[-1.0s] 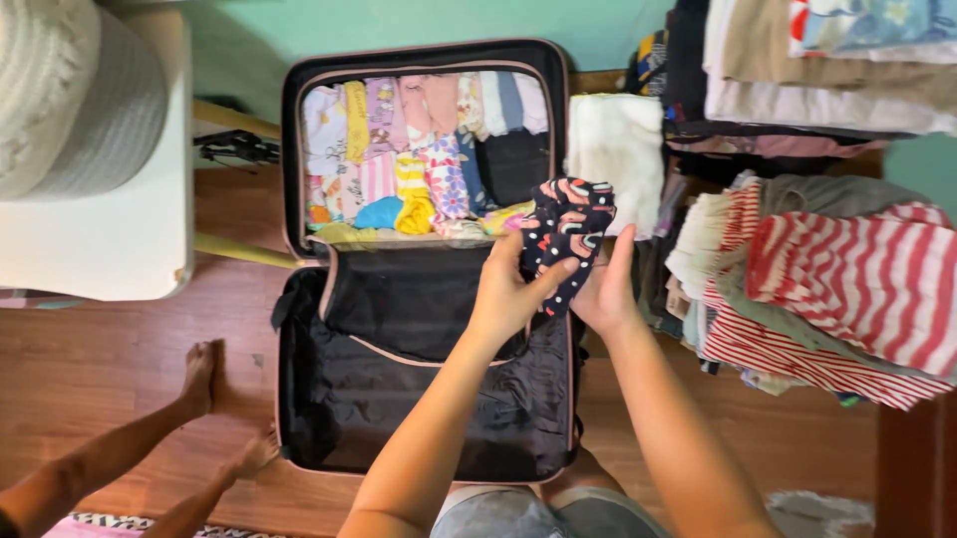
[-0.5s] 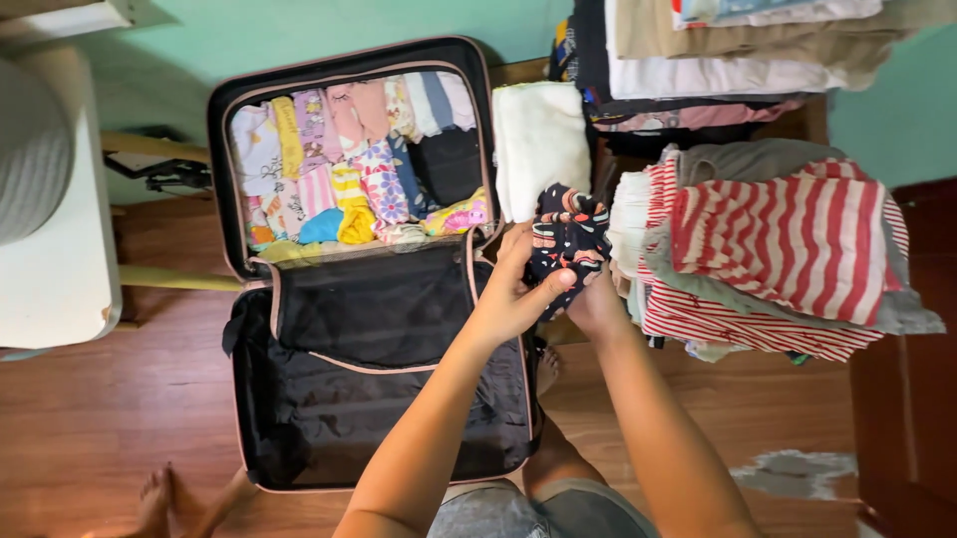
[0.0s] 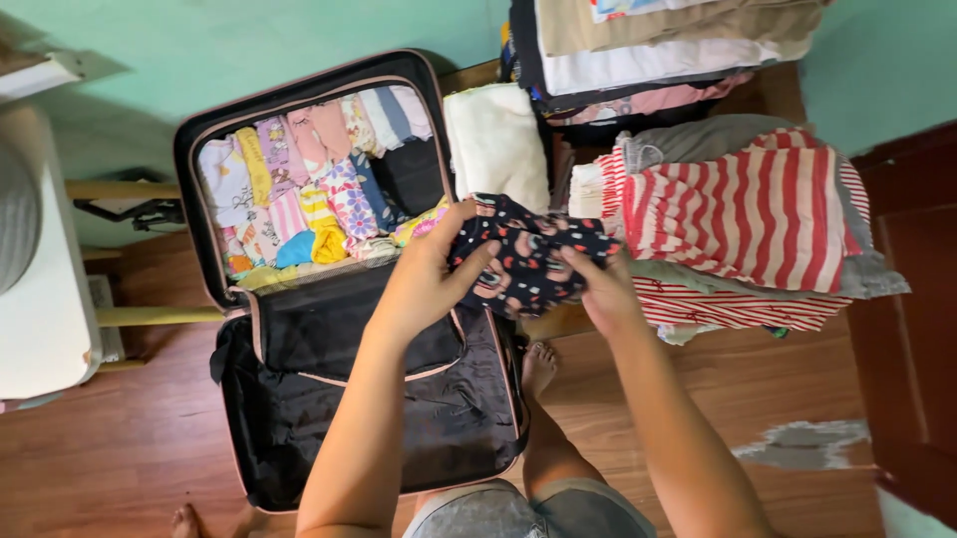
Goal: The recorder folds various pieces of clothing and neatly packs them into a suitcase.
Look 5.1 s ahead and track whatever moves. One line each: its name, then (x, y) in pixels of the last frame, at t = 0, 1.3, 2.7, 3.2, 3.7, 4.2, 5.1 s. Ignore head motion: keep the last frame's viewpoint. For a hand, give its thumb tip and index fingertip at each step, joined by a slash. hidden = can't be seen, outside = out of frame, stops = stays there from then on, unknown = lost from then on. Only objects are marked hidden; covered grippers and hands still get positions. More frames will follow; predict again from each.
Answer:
black rainbow-print shorts: (531, 257) (745, 195) (745, 195) (745, 195) hidden hidden hidden
blue bunny-print shorts: (372, 191) (372, 191) (468, 201) (584, 185) (809, 211) (726, 213) (726, 213)
pink and purple floral shorts: (348, 202) (348, 202) (348, 202) (348, 202) (348, 202) (348, 202) (353, 162)
left hand: (498, 250)/(489, 210) (426, 211)/(419, 209) (390, 206)/(388, 195) (595, 261)/(570, 207) (711, 193)/(659, 182) (426, 226)/(420, 228) (349, 195)/(316, 166)
right hand: (569, 255)/(569, 231) (533, 260)/(530, 240) (485, 193)/(477, 186) (626, 216)/(602, 187) (899, 180)/(900, 173) (594, 263)/(592, 249) (500, 227)/(491, 216)

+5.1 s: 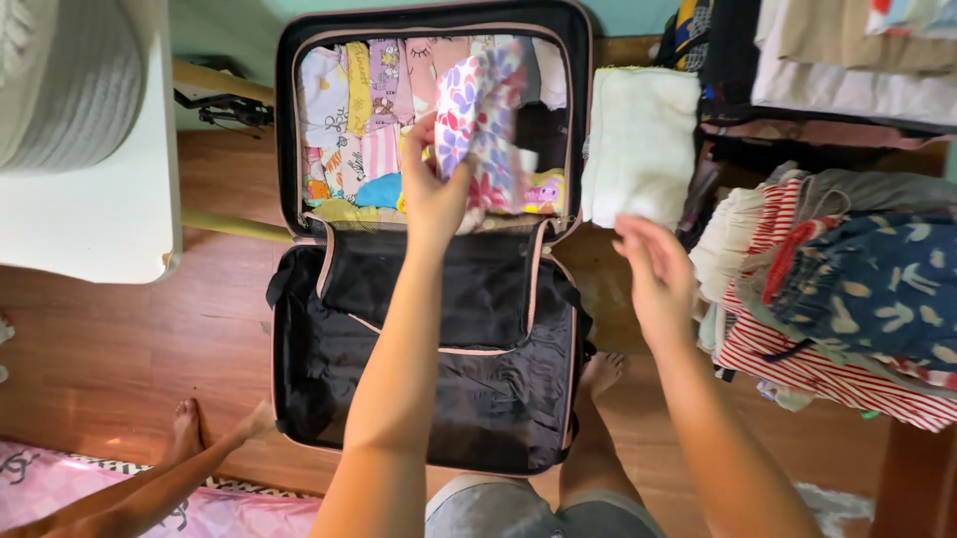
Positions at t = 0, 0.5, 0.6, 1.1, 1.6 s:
pink and purple floral shorts: (480, 123) (616, 266) (618, 293) (874, 333) (924, 306)
left hand: (470, 160)/(442, 119) (544, 262)/(546, 253) (538, 269)/(601, 287) (768, 276)/(738, 185) (695, 264)/(678, 245)
right hand: (634, 239)/(626, 223) (626, 277)/(628, 255) (653, 328)/(639, 292) outside/(953, 422) (830, 342)/(823, 321)

